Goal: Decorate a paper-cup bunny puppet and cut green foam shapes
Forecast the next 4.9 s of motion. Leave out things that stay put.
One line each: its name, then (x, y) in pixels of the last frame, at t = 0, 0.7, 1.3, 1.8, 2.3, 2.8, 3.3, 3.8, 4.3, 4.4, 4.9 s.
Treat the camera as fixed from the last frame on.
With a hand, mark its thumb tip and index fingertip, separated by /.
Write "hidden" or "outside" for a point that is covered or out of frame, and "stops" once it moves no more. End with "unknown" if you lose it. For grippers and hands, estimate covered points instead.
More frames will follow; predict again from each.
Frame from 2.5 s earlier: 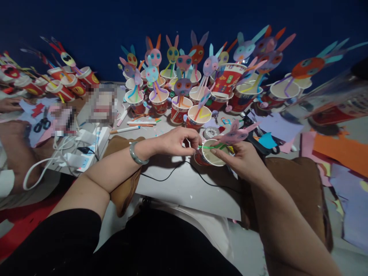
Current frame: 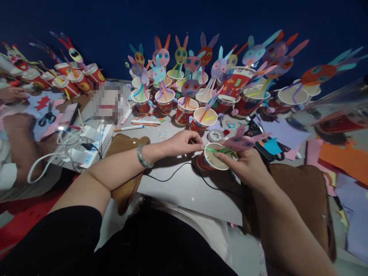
left hand: (207, 148)/(202, 147) (204, 146)/(202, 148) (203, 145)/(202, 146) (205, 145)/(203, 145) (204, 143)/(201, 143) (202, 142)/(200, 143) (203, 141)/(201, 142) (203, 144)/(201, 143) (203, 142)/(200, 141) (204, 141)/(200, 141) (203, 142)/(204, 139)
right hand: (215, 151)/(212, 146) (206, 164)/(211, 143) (207, 159)/(216, 135) stops

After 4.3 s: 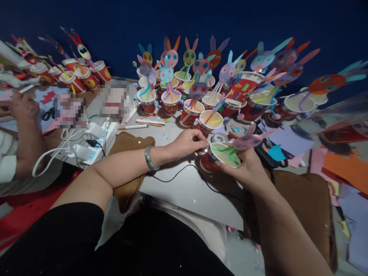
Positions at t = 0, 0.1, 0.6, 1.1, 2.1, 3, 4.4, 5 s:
red paper-cup puppet with pink bunny head and green straws: (224, 155) (224, 155) (223, 155) (223, 155) (224, 154) (224, 145) stops
left hand: (208, 144)/(205, 144) (209, 144)/(205, 144) (208, 144)/(209, 142) (207, 144)/(207, 144) (212, 169)/(218, 143) (218, 158)/(218, 132) (219, 159)/(217, 140) (220, 160)/(215, 142)
right hand: (213, 160)/(221, 139) (213, 160)/(221, 140) (212, 160)/(220, 140) (212, 160)/(223, 138) (214, 162)/(226, 139) (227, 169)/(247, 126) (242, 150)/(239, 151) (246, 152)/(245, 153)

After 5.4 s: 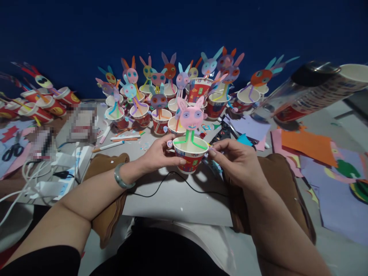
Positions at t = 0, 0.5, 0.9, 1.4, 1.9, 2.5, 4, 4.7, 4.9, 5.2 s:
red paper-cup puppet with pink bunny head and green straws: (190, 148) (190, 150) (190, 149) (190, 149) (186, 154) (180, 154) (179, 149) (180, 150) stops
small pink paw cutout: (210, 151) (209, 154) (209, 153) (208, 153) (203, 152) (195, 156) stops
right hand: (208, 150)/(211, 154) (208, 152)/(212, 154) (210, 151)/(212, 152) (203, 152)/(215, 144) (200, 152)/(212, 144) (194, 157)/(202, 148) (194, 153)/(195, 157) (190, 153)/(195, 154) (189, 154)/(195, 154) (190, 155)/(198, 158)

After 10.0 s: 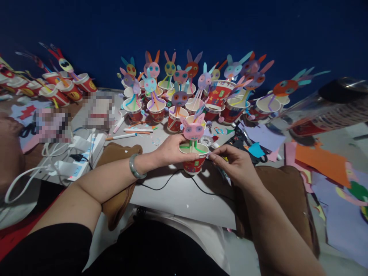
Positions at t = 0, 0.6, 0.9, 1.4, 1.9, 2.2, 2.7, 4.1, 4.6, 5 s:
left hand: (200, 157)/(198, 145) (199, 158)/(198, 145) (198, 155)/(196, 141) (200, 159)/(199, 144) (199, 158)/(197, 143) (199, 155)/(196, 140) (199, 157)/(196, 136) (194, 165)/(198, 138) (197, 166)/(196, 130) (200, 162)/(197, 145)
right hand: (209, 154)/(212, 158) (209, 155)/(210, 157) (209, 157)/(207, 151) (207, 155)/(209, 158) (207, 154)/(209, 157) (209, 154)/(210, 152) (214, 151)/(215, 147) (206, 161)/(213, 140) (210, 160)/(212, 151) (210, 157)/(214, 161)

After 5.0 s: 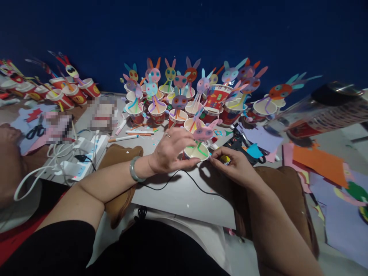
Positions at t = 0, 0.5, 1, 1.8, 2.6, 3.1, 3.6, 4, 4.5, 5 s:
small pink paw cutout: (210, 158) (211, 158) (210, 163) (206, 161) (201, 157) (200, 151) stops
black hot glue gun: (237, 142) (237, 142) (237, 142) (237, 142) (234, 145) (286, 139) (247, 170) (236, 165) (235, 165) hidden
left hand: (199, 162)/(196, 145) (198, 161)/(194, 161) (208, 173)/(208, 171) (209, 165)/(202, 166) (201, 160)/(197, 160) (200, 157)/(195, 155) (201, 156)/(195, 155) (201, 153)/(193, 155) (200, 155)/(194, 154) (198, 154)/(193, 154)
right hand: (209, 158)/(213, 161) (212, 158)/(216, 163) (211, 168)/(210, 170) (209, 165)/(206, 167) (236, 152)/(243, 146) (257, 143)/(271, 138) (234, 184)/(235, 186) (227, 173)/(230, 178) (226, 172)/(230, 177) unknown

